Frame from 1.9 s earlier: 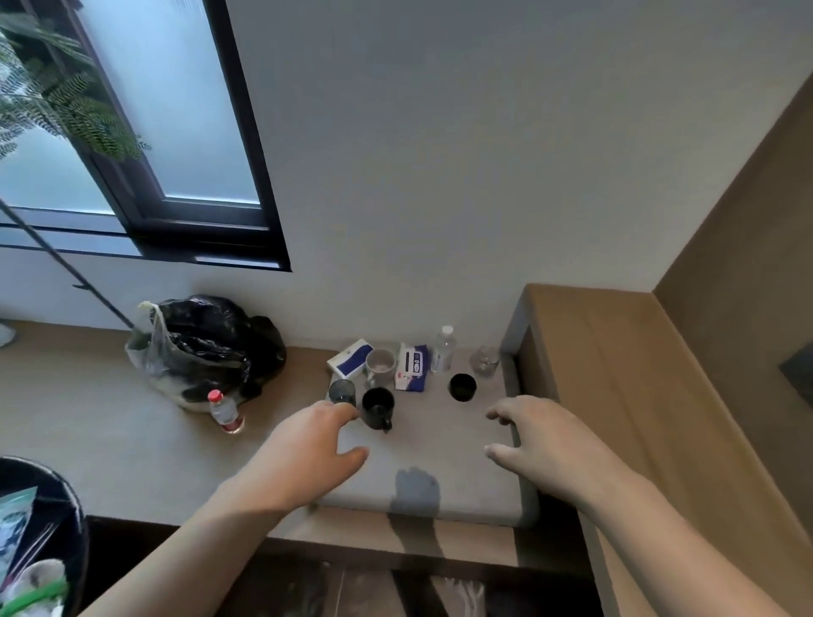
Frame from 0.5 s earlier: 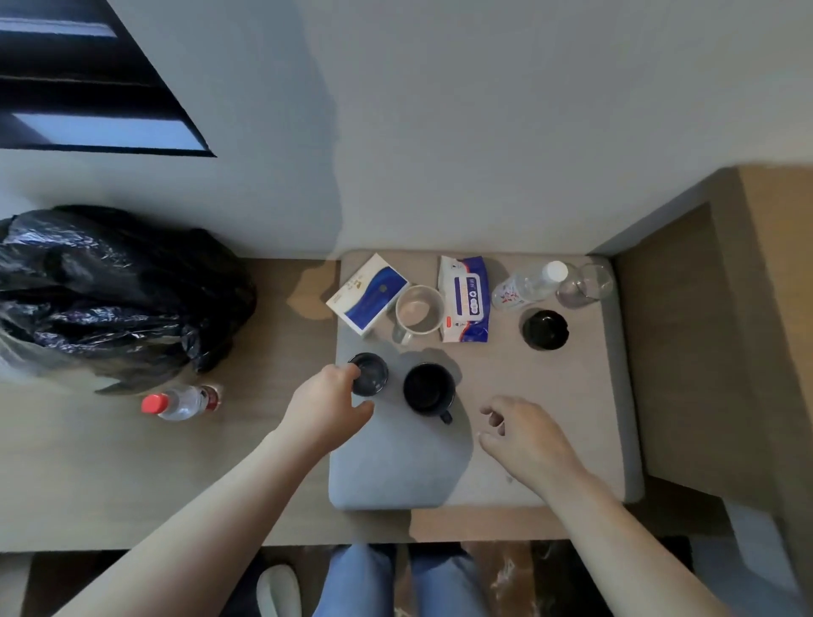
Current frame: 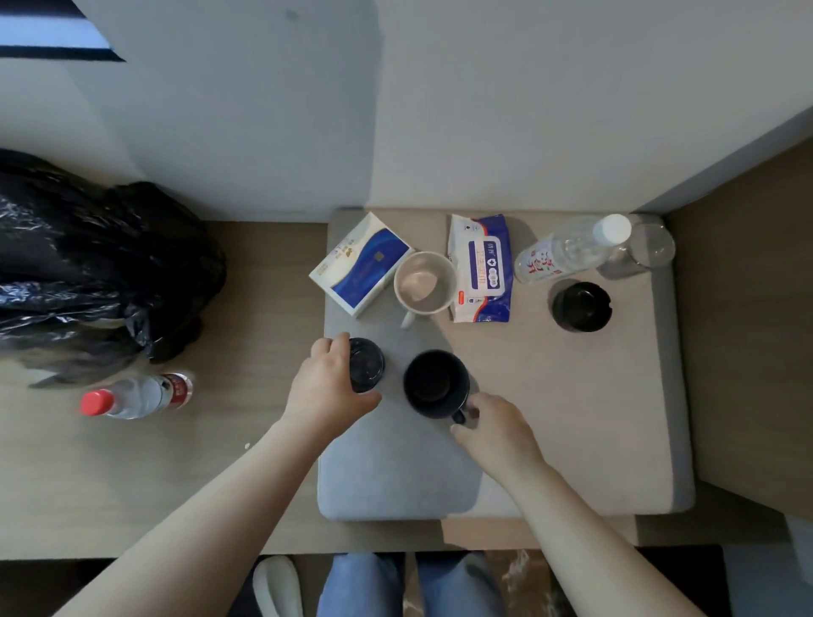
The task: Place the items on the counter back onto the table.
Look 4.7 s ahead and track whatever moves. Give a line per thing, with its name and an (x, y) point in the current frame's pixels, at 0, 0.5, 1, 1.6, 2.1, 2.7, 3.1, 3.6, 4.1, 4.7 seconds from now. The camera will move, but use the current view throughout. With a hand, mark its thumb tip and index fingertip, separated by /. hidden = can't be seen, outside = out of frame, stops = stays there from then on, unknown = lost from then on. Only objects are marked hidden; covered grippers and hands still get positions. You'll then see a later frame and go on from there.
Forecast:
smoky gray glass tumbler: (362, 365) (359, 370) (385, 418) hidden hidden hidden hidden hidden hidden hidden
black mug: (437, 383) (437, 375) (535, 414) hidden hidden hidden hidden hidden hidden hidden
left hand: (378, 393)/(352, 338) (369, 395)/(354, 354) (403, 470)/(388, 368) unknown
right hand: (455, 424)/(462, 414) (453, 404)/(462, 422) (578, 456)/(559, 480) unknown

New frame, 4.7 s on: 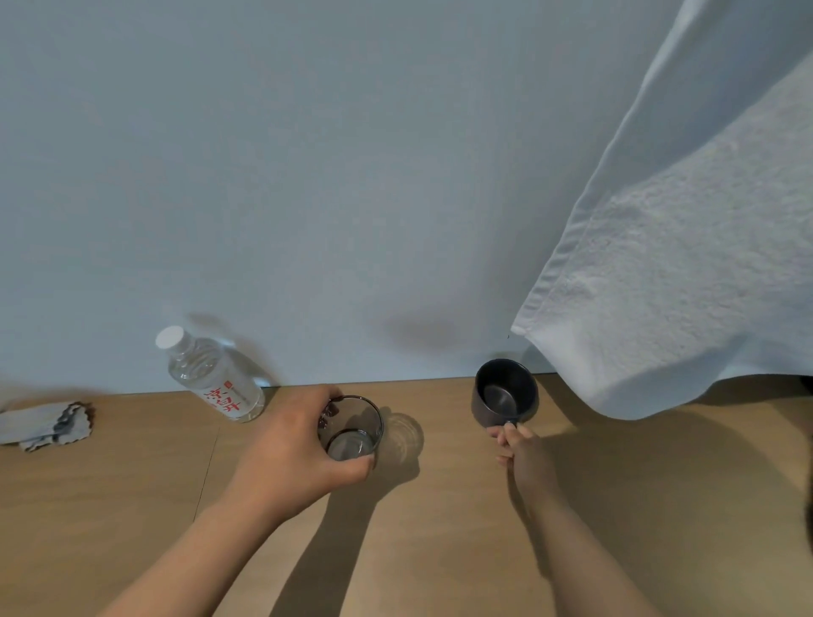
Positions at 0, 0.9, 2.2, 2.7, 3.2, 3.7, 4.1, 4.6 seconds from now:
smoky gray glass tumbler: (351, 433) (330, 416) (342, 384) (335, 397) (335, 397) (335, 397) hidden hidden
left hand: (372, 465)/(354, 405) (340, 440)/(323, 394) (352, 397)/(323, 368) (274, 453)/(271, 411) (83, 573)/(68, 496) outside outside unknown
right hand: (508, 429)/(497, 444) (461, 468)/(461, 447) (435, 450)/(439, 423) (367, 449)/(368, 405) (196, 516)/(189, 465) outside outside unknown

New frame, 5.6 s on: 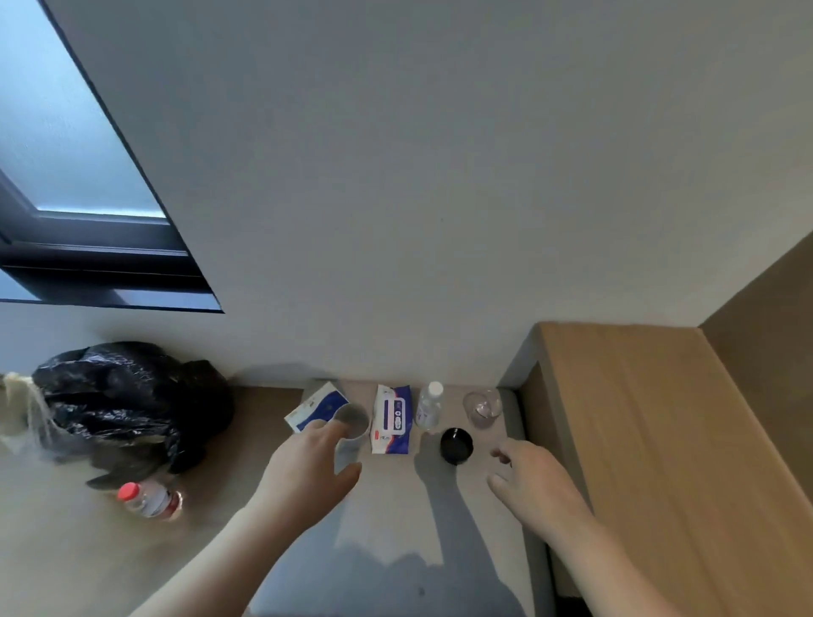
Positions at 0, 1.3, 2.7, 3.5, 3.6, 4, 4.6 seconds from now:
white mug: (351, 424) (357, 425) (409, 306) outside hidden hidden hidden
clear iridescent glass: (481, 407) (481, 405) (544, 313) hidden hidden hidden hidden
left hand: (366, 457)/(358, 429) (370, 436)/(356, 398) (417, 320)/(412, 253) outside unknown
right hand: (493, 472)/(489, 451) (471, 417)/(489, 391) (519, 323)/(572, 266) unknown

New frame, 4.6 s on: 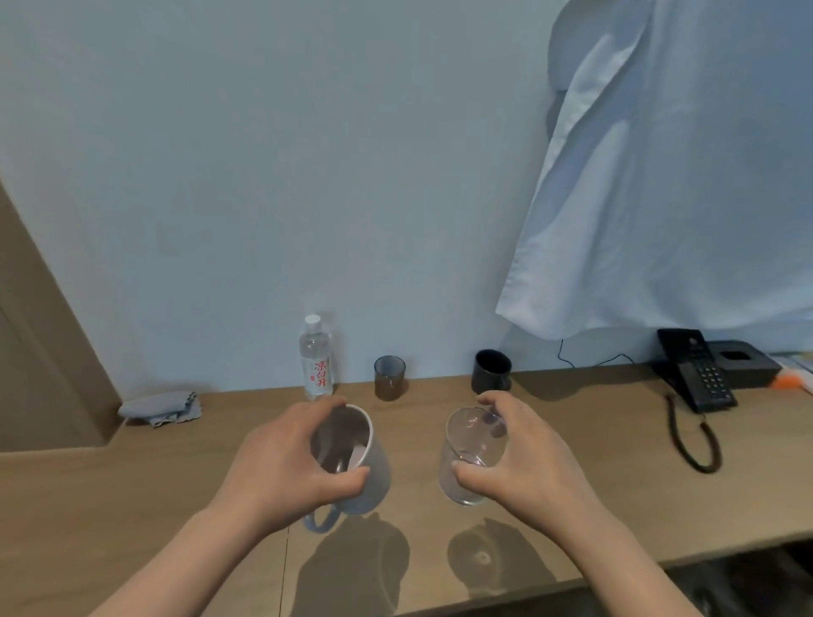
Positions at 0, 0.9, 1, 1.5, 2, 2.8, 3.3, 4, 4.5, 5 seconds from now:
white mug: (349, 458) (376, 389) (374, 388) (371, 381) (370, 378) (441, 379) (463, 377) (466, 381) (459, 386) (457, 374)
clear iridescent glass: (473, 453) (443, 383) (437, 379) (423, 374) stops
left hand: (367, 474)/(353, 397) (397, 390)/(371, 362) (396, 390)/(368, 364) (393, 380)/(361, 358) (389, 374)/(359, 355) (454, 376)/(431, 358) (478, 376)/(453, 359) (485, 384)/(457, 363) (463, 411)/(451, 407) (462, 391)/(455, 399)
right hand: (455, 463)/(472, 389) (443, 379)/(442, 359) (439, 377)/(437, 358) (421, 371)/(423, 354) (419, 377)/(421, 357) (491, 392)/(484, 378) (512, 400)/(509, 392) (513, 398)/(510, 391) (516, 410)/(513, 402) (522, 415)/(517, 400)

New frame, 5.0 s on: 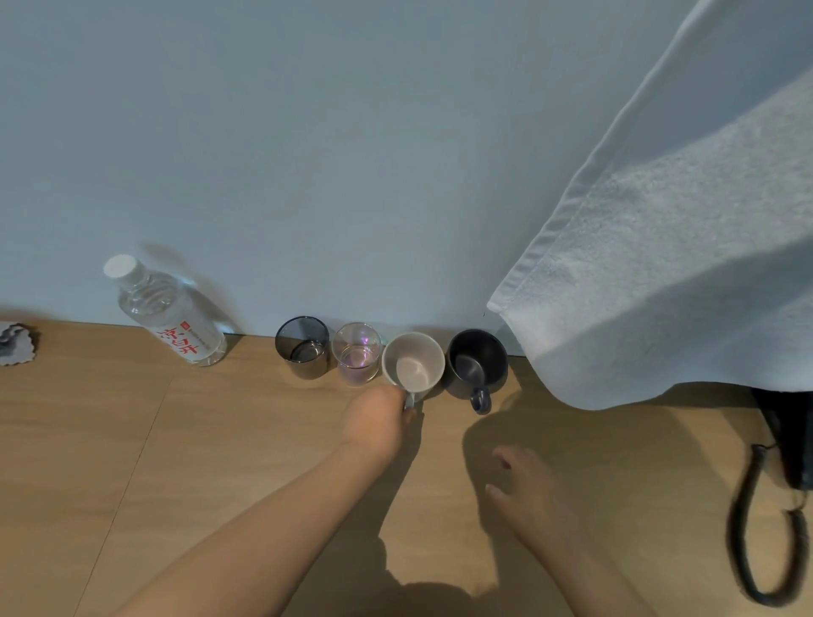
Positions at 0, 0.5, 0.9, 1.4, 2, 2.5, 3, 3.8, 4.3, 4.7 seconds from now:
left hand: (407, 403)/(395, 410) (394, 418)/(387, 410) (342, 485)/(335, 460) outside unknown
right hand: (486, 478)/(492, 437) (483, 474)/(484, 444) (442, 471)/(439, 448) outside/(155, 563) unknown

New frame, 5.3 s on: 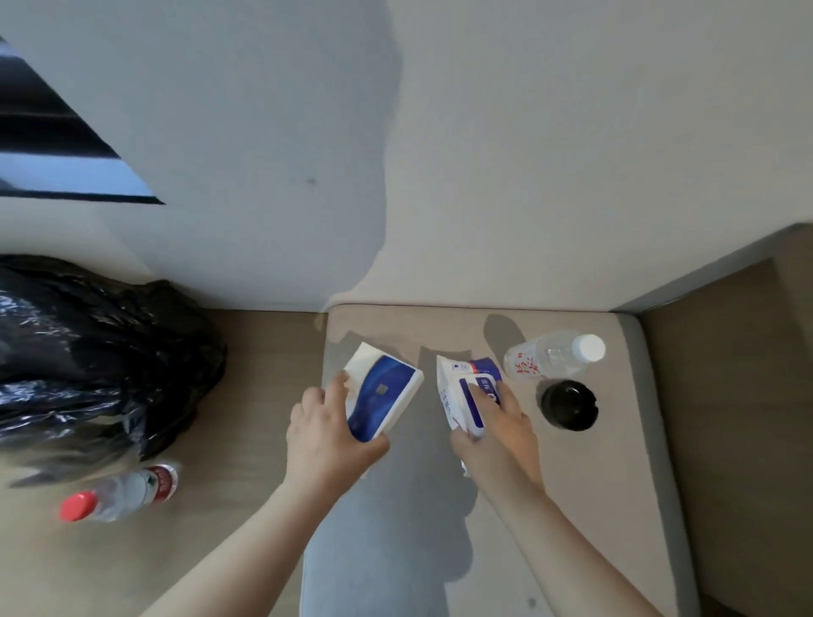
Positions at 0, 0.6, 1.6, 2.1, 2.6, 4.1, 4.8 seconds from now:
white and blue tissue pack: (379, 394) (525, 407) hidden hidden hidden hidden hidden
white and purple wet wipes pack: (471, 401) outside hidden hidden hidden hidden hidden
left hand: (383, 432)/(346, 373) (634, 584)/(391, 289) unknown
right hand: (458, 430)/(464, 383) outside unknown

